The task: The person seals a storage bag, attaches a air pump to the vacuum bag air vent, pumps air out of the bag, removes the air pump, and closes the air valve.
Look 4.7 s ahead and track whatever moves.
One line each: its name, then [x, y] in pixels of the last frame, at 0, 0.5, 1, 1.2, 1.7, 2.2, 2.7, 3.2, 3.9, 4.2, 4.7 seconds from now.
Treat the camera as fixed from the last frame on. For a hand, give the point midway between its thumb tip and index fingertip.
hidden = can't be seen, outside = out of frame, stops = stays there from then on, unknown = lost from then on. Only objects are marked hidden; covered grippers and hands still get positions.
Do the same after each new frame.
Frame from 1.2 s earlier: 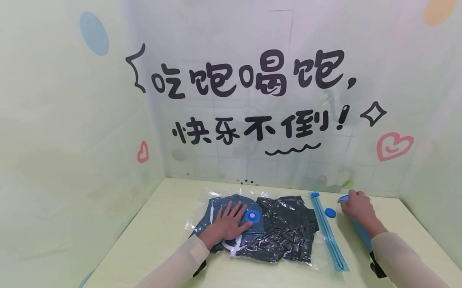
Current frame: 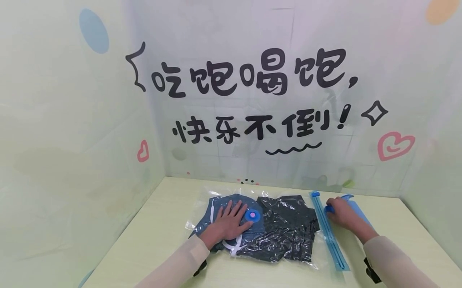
round blue valve cap: [329, 210] [329, 202] [308, 197] [298, 196] [275, 202] [261, 206] [258, 209] [254, 212] [251, 214] stops
right hand: [320, 208] [318, 202] [299, 197] [288, 197] [266, 202] [252, 206] [249, 208] [245, 210] stops

